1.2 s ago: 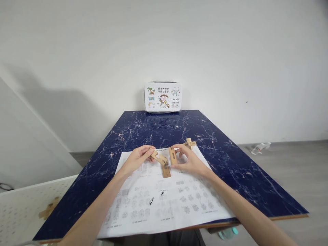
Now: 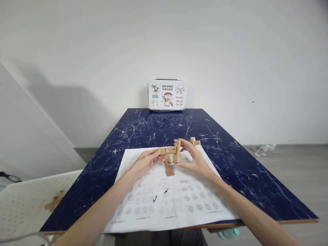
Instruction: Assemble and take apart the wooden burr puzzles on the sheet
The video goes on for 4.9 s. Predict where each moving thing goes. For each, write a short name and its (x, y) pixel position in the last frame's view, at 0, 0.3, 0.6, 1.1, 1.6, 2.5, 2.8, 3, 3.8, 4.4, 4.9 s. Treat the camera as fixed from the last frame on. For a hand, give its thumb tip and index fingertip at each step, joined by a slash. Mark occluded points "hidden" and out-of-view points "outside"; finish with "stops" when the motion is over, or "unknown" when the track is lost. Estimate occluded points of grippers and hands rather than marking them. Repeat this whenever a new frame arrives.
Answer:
notched brown wooden puzzle slat: (167, 151) (168, 152) (167, 153) (170, 157) (173, 157) (176, 160) (176, 161) (175, 161) (176, 160) (176, 156) (167, 147)
slotted brown wooden puzzle slat: (177, 151) (177, 152) (176, 155) (174, 158) (172, 157) (171, 159) (171, 159) (171, 159) (172, 160) (171, 156) (163, 147)
left hand: (161, 150)/(165, 150) (162, 151)/(165, 151) (163, 152)/(164, 153) (166, 155)/(166, 157) (169, 155)/(167, 158) (170, 156)/(168, 160) (170, 157)/(169, 161) (171, 157)/(169, 161) (171, 158)/(169, 161) (169, 154)/(167, 158) (160, 145)/(161, 149)
right hand: (176, 164)/(179, 139) (177, 163)/(178, 139) (177, 165)/(175, 142) (175, 169)/(174, 145) (172, 169)/(172, 145) (171, 172)/(172, 146) (170, 173)/(171, 147) (171, 172)/(171, 147) (173, 171)/(172, 148) (172, 168)/(175, 142) (170, 177)/(168, 154)

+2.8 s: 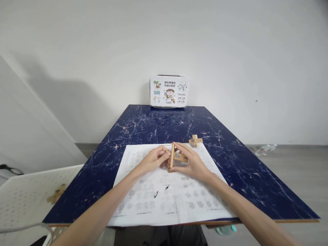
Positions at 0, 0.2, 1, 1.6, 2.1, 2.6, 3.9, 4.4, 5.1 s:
notched brown wooden puzzle slat: (177, 157) (177, 157) (178, 156) (177, 153) (169, 143) (164, 159) (155, 174) (161, 176) (163, 184)
slotted brown wooden puzzle slat: (172, 156) (173, 156) (174, 156) (173, 152) (164, 143) (165, 150) (153, 178) (155, 184) (154, 190)
notched brown wooden puzzle slat: (171, 168) (171, 168) (171, 168) (171, 168) (171, 161) (182, 145) (169, 176) (167, 178) (164, 184)
left hand: (172, 153)/(170, 157) (172, 153)/(170, 157) (173, 154)/(170, 158) (171, 150)/(169, 154) (162, 142)/(162, 146) (164, 144)/(165, 148) (171, 172)/(166, 176) (171, 178)/(171, 176) (171, 183)/(170, 181)
right hand: (172, 169)/(173, 143) (172, 168)/(173, 143) (174, 168)/(173, 145) (173, 165)/(177, 139) (171, 174)/(169, 151) (178, 152)/(183, 138) (169, 197)/(167, 164) (166, 195)/(162, 166) (164, 200)/(160, 168)

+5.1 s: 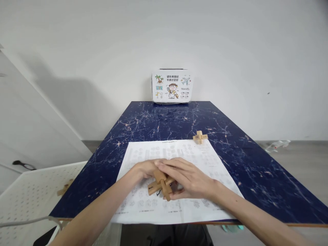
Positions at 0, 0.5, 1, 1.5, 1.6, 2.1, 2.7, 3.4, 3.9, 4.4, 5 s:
notched brown wooden puzzle slat: (164, 182) (168, 180) (173, 151) (184, 142) stops
slotted brown wooden puzzle slat: (155, 188) (160, 181) hidden hidden hidden hidden hidden hidden hidden hidden hidden
left hand: (173, 181)/(172, 178) (176, 163)/(179, 165) (168, 146)/(166, 145) (167, 143)/(166, 144) (167, 143)/(166, 145) (165, 143)/(163, 144) (163, 142)/(160, 143) (161, 141)/(158, 143) stops
right hand: (165, 199)/(160, 166) (168, 203)/(165, 158) (175, 160)/(180, 140) (182, 147)/(191, 136) (182, 146)/(192, 135) (177, 161)/(182, 168) stops

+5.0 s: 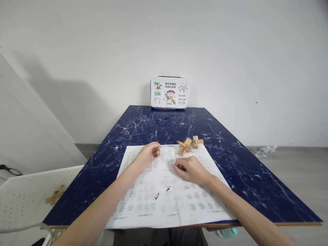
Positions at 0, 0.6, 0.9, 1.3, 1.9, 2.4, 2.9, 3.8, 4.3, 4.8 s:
pale wooden cross burr puzzle: (197, 142) (197, 142) (197, 142) (197, 142) (195, 141) (195, 137) (179, 144) (172, 153) (172, 153) (169, 150)
left hand: (161, 145)/(157, 148) (160, 145)/(157, 148) (161, 145)/(156, 148) (161, 145)/(157, 148) (162, 146)/(157, 149) (162, 146)/(157, 149) (164, 146)/(161, 150) (177, 165)/(173, 149) (176, 163)/(172, 150) (174, 159)/(169, 146)
right hand: (175, 166)/(181, 173) (175, 166)/(181, 172) (175, 165)/(182, 172) (190, 146)/(190, 149) (196, 138)/(193, 139) (197, 138)/(194, 139) (183, 152)/(181, 150) (178, 154)/(176, 153) (178, 153)/(176, 155) (180, 148)/(176, 147)

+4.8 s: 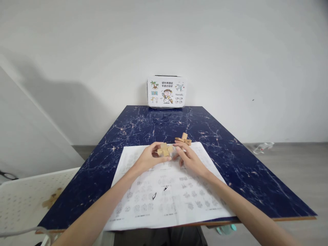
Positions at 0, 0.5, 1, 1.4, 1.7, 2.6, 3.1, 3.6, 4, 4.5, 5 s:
pale wooden cross burr puzzle: (165, 150) (167, 152) (167, 153) (169, 154) (169, 154) (171, 157) (168, 153) (169, 152) stops
left hand: (171, 159)/(166, 146) (172, 164)/(168, 146) (171, 165)/(169, 147) (171, 165)/(172, 147) (172, 166)/(171, 149) (173, 170)/(173, 145) (172, 160)/(171, 149) (171, 153)/(171, 151) (172, 161)/(170, 144) (155, 142)/(149, 137) (172, 171)/(170, 141)
right hand: (177, 148)/(173, 147) (174, 154)/(174, 153) (177, 152)/(174, 152) (175, 157)/(173, 165) (174, 157)/(177, 165) (176, 156)/(177, 170) (174, 155)/(179, 164) (174, 158)/(176, 161) (174, 157)/(176, 165) (176, 154)/(177, 164) (176, 152)/(181, 166)

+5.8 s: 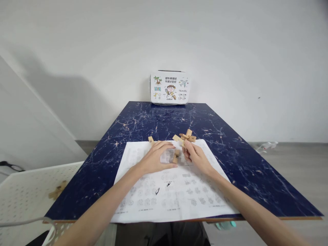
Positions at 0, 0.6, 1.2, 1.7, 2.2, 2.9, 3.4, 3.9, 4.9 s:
notched brown wooden puzzle slat: (188, 137) (188, 137) (188, 137) (188, 137) (188, 137) (188, 137) (187, 137) (180, 142) (171, 151)
pale wooden cross burr puzzle: (179, 141) (177, 142) (176, 143) (175, 149) (168, 149) (157, 144) (158, 143) stops
pale notched wooden puzzle block: (151, 139) (151, 139) (155, 145) (157, 153) hidden hidden hidden hidden (147, 143)
pale notched wooden puzzle block: (176, 157) (158, 139) (161, 145) (162, 149) (163, 151) (153, 145) (153, 144) (153, 143) (152, 140)
left hand: (178, 168)/(178, 150) (166, 148)/(163, 139) (163, 149)/(159, 141) (169, 160)/(166, 143) (171, 158)/(168, 147) (161, 148)/(156, 141) (162, 149)/(155, 135) (168, 152)/(166, 139) (174, 163)/(170, 141)
right hand: (185, 142)/(186, 155) (182, 143)/(184, 154) (180, 145)/(183, 156) (177, 152)/(183, 157) (176, 156)/(171, 155) (185, 144)/(188, 136) (188, 140)/(191, 137) (187, 139)/(185, 141) (178, 150)/(174, 150)

